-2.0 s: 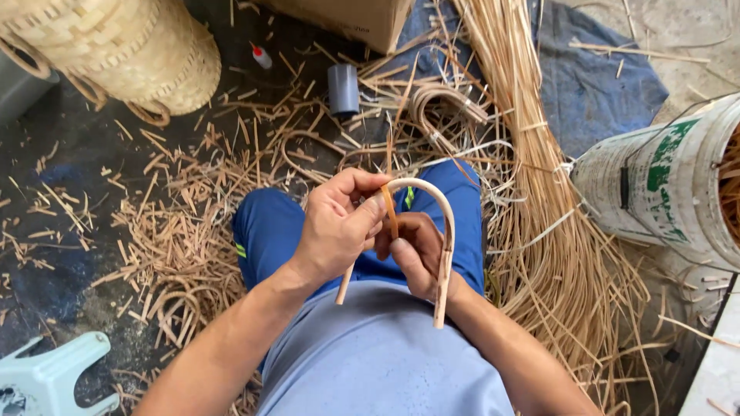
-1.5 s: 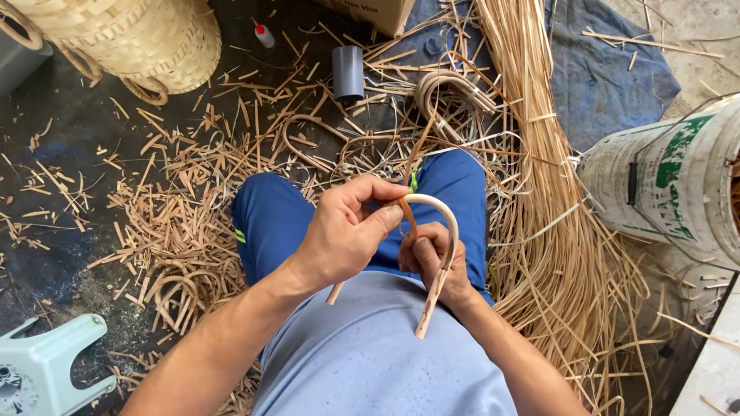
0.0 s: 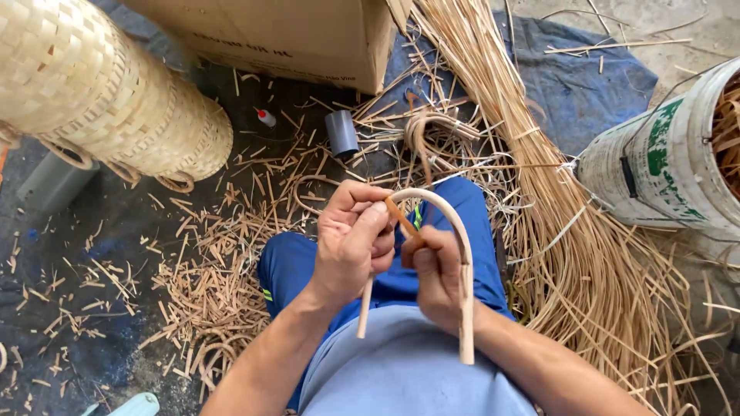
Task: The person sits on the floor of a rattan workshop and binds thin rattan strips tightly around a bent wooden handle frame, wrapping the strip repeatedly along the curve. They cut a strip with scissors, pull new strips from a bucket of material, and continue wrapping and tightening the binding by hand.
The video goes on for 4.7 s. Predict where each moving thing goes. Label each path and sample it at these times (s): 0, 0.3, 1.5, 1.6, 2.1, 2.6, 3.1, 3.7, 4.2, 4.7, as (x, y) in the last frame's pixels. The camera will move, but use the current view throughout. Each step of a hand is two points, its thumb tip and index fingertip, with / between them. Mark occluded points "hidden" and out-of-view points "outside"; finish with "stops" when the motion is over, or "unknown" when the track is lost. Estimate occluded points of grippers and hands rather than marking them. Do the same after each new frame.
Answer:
bent U-shaped wooden handle frame: (414, 193) (422, 217) (404, 230) (409, 227) (420, 219) (419, 231) (429, 232) (397, 189) (415, 238) (402, 208)
thin orange-brown rattan binding strip: (402, 220) (414, 224) (422, 264) (428, 262) (412, 258) (418, 261) (415, 257) (381, 229) (411, 224) (403, 233)
left hand: (379, 206)/(382, 195) (394, 227)/(399, 216) (399, 265)/(395, 246) (403, 264)/(397, 246) (404, 259)/(398, 251) (409, 268)/(404, 254) (407, 261)/(413, 257) (356, 194)/(368, 190) (388, 232)/(393, 238) (379, 218)/(390, 213)
right hand: (421, 250)/(414, 246) (426, 241)/(419, 245) (446, 277)/(446, 273) (452, 273)/(450, 272) (424, 267)/(416, 271) (432, 266)/(430, 279) (425, 269)/(414, 272) (391, 260)/(384, 266) (415, 214)/(411, 214) (418, 272)/(421, 262)

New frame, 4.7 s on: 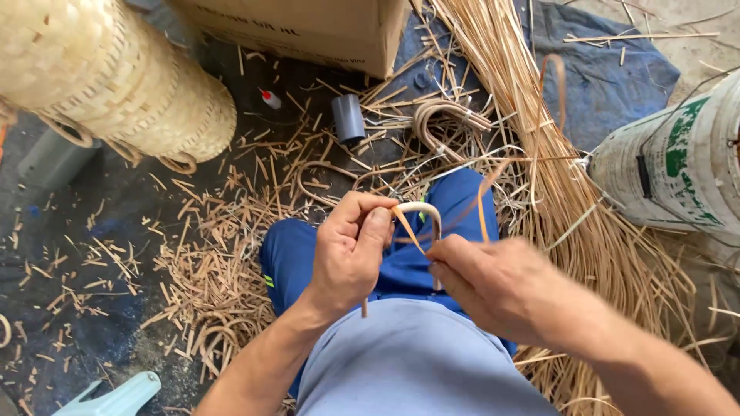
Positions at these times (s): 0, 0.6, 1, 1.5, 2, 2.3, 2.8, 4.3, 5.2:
bent U-shaped wooden handle frame: (412, 207) (421, 218) (425, 241) (422, 227) (423, 238) (429, 238) (417, 234) (420, 219) (414, 237)
thin orange-brown rattan binding strip: (412, 233) (398, 221) (408, 222) (435, 264) (425, 263) (425, 262) (410, 260) (424, 252) (407, 260)
left hand: (388, 217)/(398, 211) (379, 220)/(392, 219) (393, 246)/(400, 244) (410, 265)/(411, 236) (413, 276)/(415, 255) (414, 272)/(419, 259) (403, 268)/(404, 250) (405, 254)/(417, 232) (399, 261)/(400, 247)
right hand: (427, 274)/(429, 264) (411, 226)/(407, 226) (420, 195)/(412, 186) (456, 295)/(455, 281) (441, 260)/(428, 270) (440, 273)/(430, 278) (421, 268)/(410, 271) (429, 272)/(419, 262) (422, 276)/(411, 270)

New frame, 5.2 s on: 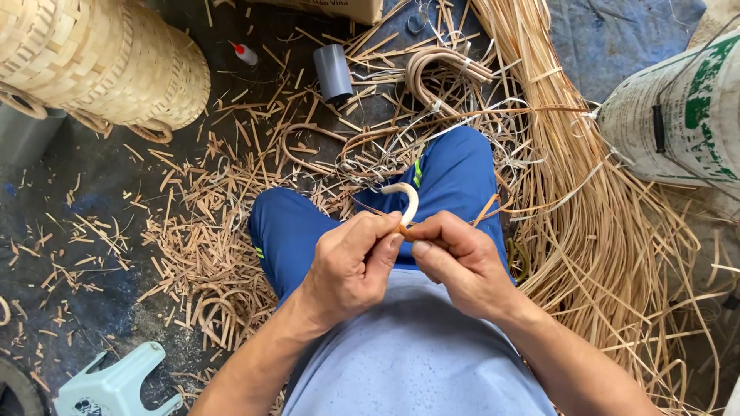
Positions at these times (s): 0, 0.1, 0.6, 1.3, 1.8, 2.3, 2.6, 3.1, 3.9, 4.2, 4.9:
bent U-shaped wooden handle frame: (412, 208) (413, 207) (403, 218) (385, 203) (390, 207) (385, 202) (365, 152) (390, 182) (386, 163) (377, 155) (385, 159)
thin orange-brown rattan binding strip: (405, 232) (402, 229) (390, 206) (378, 212) (375, 197) (379, 228) (370, 202) (388, 193) (384, 194) (373, 186) (404, 180)
left hand: (396, 235)/(397, 220) (393, 233)/(394, 218) (375, 216)/(379, 219) (363, 211)/(363, 196) (370, 214)/(370, 200) (360, 211)/(365, 197) (341, 172)/(344, 158) (364, 190)/(371, 179) (361, 173)/(367, 158) (350, 170)/(356, 157) (365, 169)/(370, 151)
right hand: (421, 248)/(410, 242) (415, 248)/(404, 240) (392, 190)/(397, 178) (388, 226)/(404, 240) (377, 184)/(384, 175) (394, 270)/(395, 256) (392, 253)/(392, 250) (409, 199)/(409, 206) (399, 242)/(407, 236) (387, 218)/(392, 209) (421, 197)/(433, 184)

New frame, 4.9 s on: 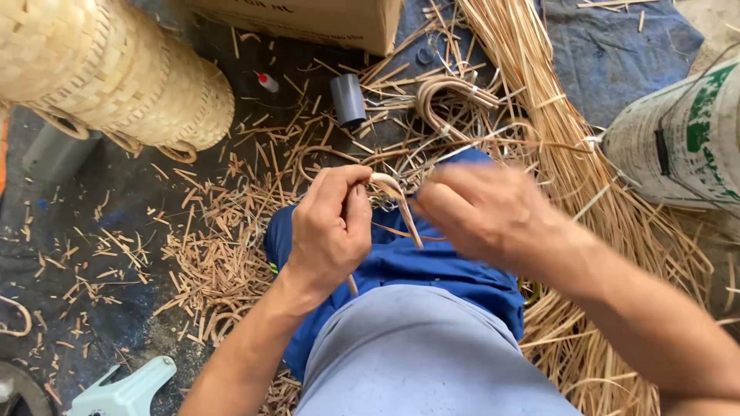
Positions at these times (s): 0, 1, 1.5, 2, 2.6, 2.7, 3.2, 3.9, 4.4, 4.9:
bent U-shaped wooden handle frame: (382, 178) (368, 168) (356, 152) (388, 178) (385, 202) (383, 206) (383, 219) (390, 208) (381, 198) (398, 216)
thin orange-brown rattan binding strip: (399, 198) (361, 187) (364, 180) (398, 167) (382, 230) (379, 232) (379, 220) (387, 228) (378, 201) (386, 215)
left hand: (363, 187)/(367, 171) (341, 178)/(351, 166) (334, 163)/(342, 152) (358, 183)/(372, 175) (361, 209)/(368, 202) (357, 213)/(365, 205) (358, 223)/(364, 215) (368, 216)/(377, 207) (350, 207)/(359, 194) (364, 218)/(379, 210)
right hand: (415, 213)/(426, 201) (388, 219)/(379, 203) (388, 215)/(382, 196) (404, 152)/(401, 155) (400, 272)/(397, 262) (396, 271)/(395, 261) (391, 220)/(387, 215) (423, 272)/(409, 257) (388, 214)/(376, 207) (396, 225)/(392, 230)

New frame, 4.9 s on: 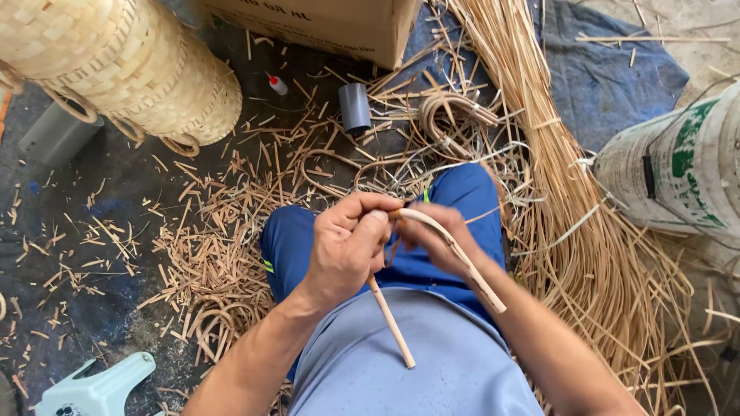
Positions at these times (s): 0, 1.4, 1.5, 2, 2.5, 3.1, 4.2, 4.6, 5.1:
bent U-shaped wooden handle frame: (410, 214) (423, 227) (427, 226) (422, 177) (399, 168) (412, 179) (414, 211) (416, 218) (412, 221)
thin orange-brown rattan binding strip: (395, 216) (423, 195) (429, 190) (427, 220) (398, 200) (406, 204) (421, 191) (415, 232) (403, 239)
left hand: (377, 213)/(392, 207) (402, 219)/(409, 217) (409, 218)/(412, 216) (406, 203)/(418, 181) (379, 183)/(382, 172) (396, 196)/(401, 176) (400, 208)/(406, 209) (393, 214)/(402, 211) (389, 220)/(399, 213)
right hand: (404, 227)/(399, 231) (429, 181)/(430, 171) (435, 172)/(439, 156) (437, 254)/(449, 244) (409, 242)/(398, 232) (427, 232)/(423, 219) (443, 175)/(444, 169) (417, 277)/(423, 247) (414, 277)/(413, 265)

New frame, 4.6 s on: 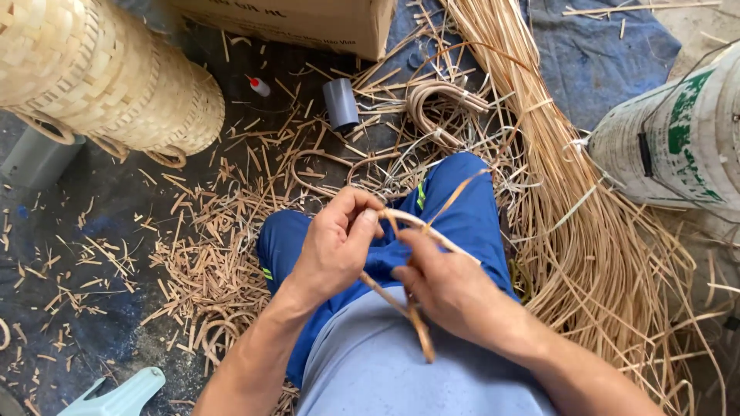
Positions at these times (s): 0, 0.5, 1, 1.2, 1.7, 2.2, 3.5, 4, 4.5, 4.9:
bent U-shaped wooden handle frame: (394, 214) (390, 217) (396, 191) (407, 187) (402, 189) (403, 195) (400, 176) (392, 179) (387, 187) (392, 195)
thin orange-brown rattan binding strip: (394, 228) (383, 236) (413, 214) (417, 210) (409, 212) (398, 223) (427, 206) (391, 200) (382, 235) (397, 207)
left hand: (371, 211)/(379, 208) (365, 219)/(376, 211) (377, 210)/(380, 192) (380, 203)/(385, 186) (374, 191)/(385, 181) (378, 194)/(389, 190) (377, 200)/(387, 176) (371, 201)/(378, 179) (362, 197)/(368, 184) (373, 207)/(379, 191)
right hand: (400, 273)/(404, 242) (397, 274)/(395, 261) (431, 232)/(438, 225) (440, 234)/(434, 230) (427, 237)/(431, 242) (404, 256)/(406, 254) (440, 188)/(450, 183) (404, 226)/(404, 199) (392, 232)/(380, 231) (399, 231)/(392, 231)

